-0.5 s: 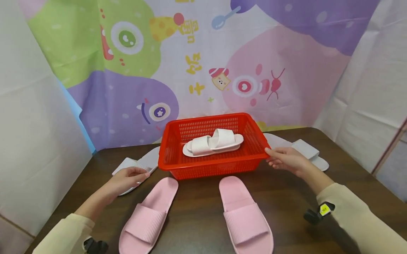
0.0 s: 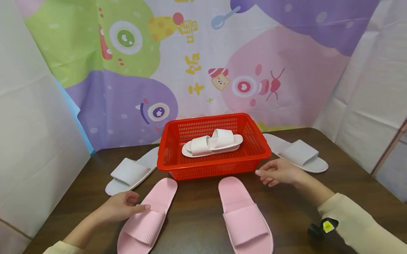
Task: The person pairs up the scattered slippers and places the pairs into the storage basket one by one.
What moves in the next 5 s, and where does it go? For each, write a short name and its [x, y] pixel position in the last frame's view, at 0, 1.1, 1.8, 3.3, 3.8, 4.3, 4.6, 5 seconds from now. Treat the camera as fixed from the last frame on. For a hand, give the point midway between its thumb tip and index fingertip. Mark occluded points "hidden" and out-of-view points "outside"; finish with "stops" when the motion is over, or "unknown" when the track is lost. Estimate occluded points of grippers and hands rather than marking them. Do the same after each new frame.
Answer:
pink slipper: [148, 217] [150, 217] [155, 219] [170, 217] [167, 215] stops
pink slipper: [244, 217] [244, 217] [236, 215] [239, 214] [246, 205] [247, 201] stops
left hand: [145, 197] [149, 212] [153, 213] [169, 212] [164, 208] [161, 207] [160, 209] [159, 210]
right hand: [253, 172] [243, 205] [236, 201] [233, 209] [240, 193] [244, 190] [246, 191] [249, 195]

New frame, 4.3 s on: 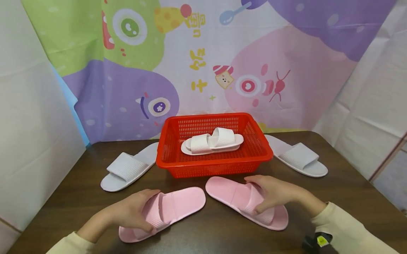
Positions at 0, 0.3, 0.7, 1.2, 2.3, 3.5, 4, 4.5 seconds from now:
pink slipper: [163, 214] [163, 213] [163, 214] [163, 213] [163, 214] [160, 206] [158, 198] [157, 194]
pink slipper: [246, 202] [246, 203] [246, 202] [246, 202] [247, 200] [250, 194] [253, 187] [253, 181]
left hand: [159, 206] [158, 207] [156, 208] [157, 209] [158, 210] [154, 203] [150, 197] [148, 192]
right hand: [244, 192] [246, 193] [249, 197] [247, 199] [249, 195] [255, 188] [258, 183] [260, 178]

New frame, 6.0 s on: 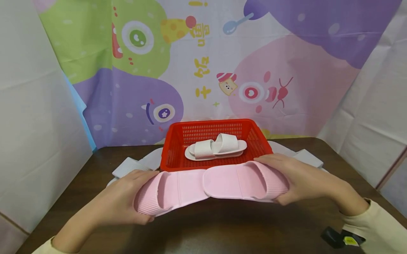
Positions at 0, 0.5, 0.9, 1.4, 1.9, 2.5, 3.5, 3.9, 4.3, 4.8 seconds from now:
pink slipper: [167, 192] [169, 192] [170, 192] [170, 191] [171, 191] [172, 191] [173, 191] [173, 191] stops
pink slipper: [250, 181] [250, 182] [247, 182] [246, 182] [244, 181] [241, 181] [239, 181] [238, 182] [236, 182] [234, 183]
right hand: [258, 178] [258, 178] [255, 179] [255, 178] [253, 176] [251, 177] [249, 178] [247, 177] stops

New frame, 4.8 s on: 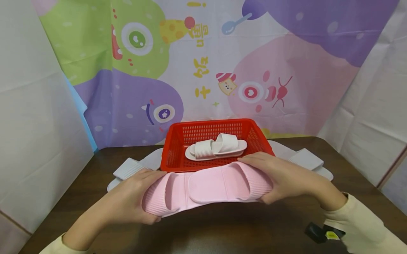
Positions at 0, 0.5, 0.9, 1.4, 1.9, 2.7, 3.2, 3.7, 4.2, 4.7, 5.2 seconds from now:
pink slipper: [176, 193] [176, 192] [177, 192] [178, 192] [178, 192] [180, 193] [181, 193] [182, 194] [184, 194] stops
pink slipper: [234, 183] [233, 183] [231, 183] [229, 184] [228, 184] [225, 186] [224, 186] [223, 187] [223, 188] [221, 189] [219, 189]
left hand: [166, 191] [166, 192] [166, 191] [168, 190] [170, 191] [170, 192] [172, 192] [173, 192] [174, 193] stops
right hand: [245, 178] [243, 178] [242, 178] [241, 178] [239, 178] [237, 180] [236, 181] [235, 181] [234, 182] [232, 183] [230, 184]

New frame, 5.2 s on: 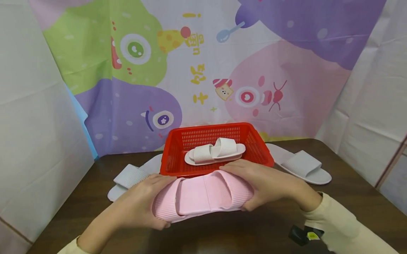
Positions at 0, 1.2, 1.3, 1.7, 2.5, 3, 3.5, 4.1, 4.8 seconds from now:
pink slipper: [184, 198] [187, 198] [187, 198] [189, 198] [189, 199] [189, 199] [190, 198] stops
pink slipper: [217, 192] [216, 192] [216, 192] [215, 193] [212, 195] [211, 195] [210, 194] stops
left hand: [175, 196] [177, 196] [178, 196] [179, 197] [180, 197] [180, 197] [181, 197] [182, 196] [184, 196]
right hand: [228, 186] [225, 187] [225, 187] [223, 188] [221, 189] [218, 190] [217, 189] [212, 189] [209, 190]

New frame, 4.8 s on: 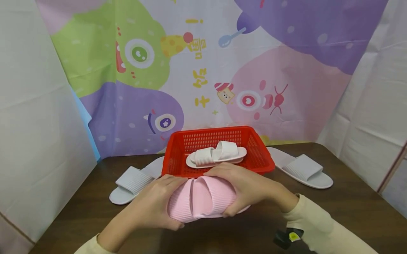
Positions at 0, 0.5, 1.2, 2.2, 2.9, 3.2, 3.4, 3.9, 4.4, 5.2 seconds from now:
pink slipper: [194, 199] [195, 197] [193, 196] [191, 191] [199, 183] [200, 180] [200, 181] [200, 184] [201, 188] [201, 187]
pink slipper: [209, 197] [209, 195] [209, 193] [209, 186] [213, 179] [215, 177] [215, 177] [215, 180] stops
left hand: [186, 197] [187, 195] [185, 194] [182, 190] [163, 172] [162, 174] [164, 176] [168, 181] [171, 184] [172, 185]
right hand: [210, 192] [211, 190] [212, 188] [228, 172] [240, 167] [241, 165] [242, 166] [242, 168] stops

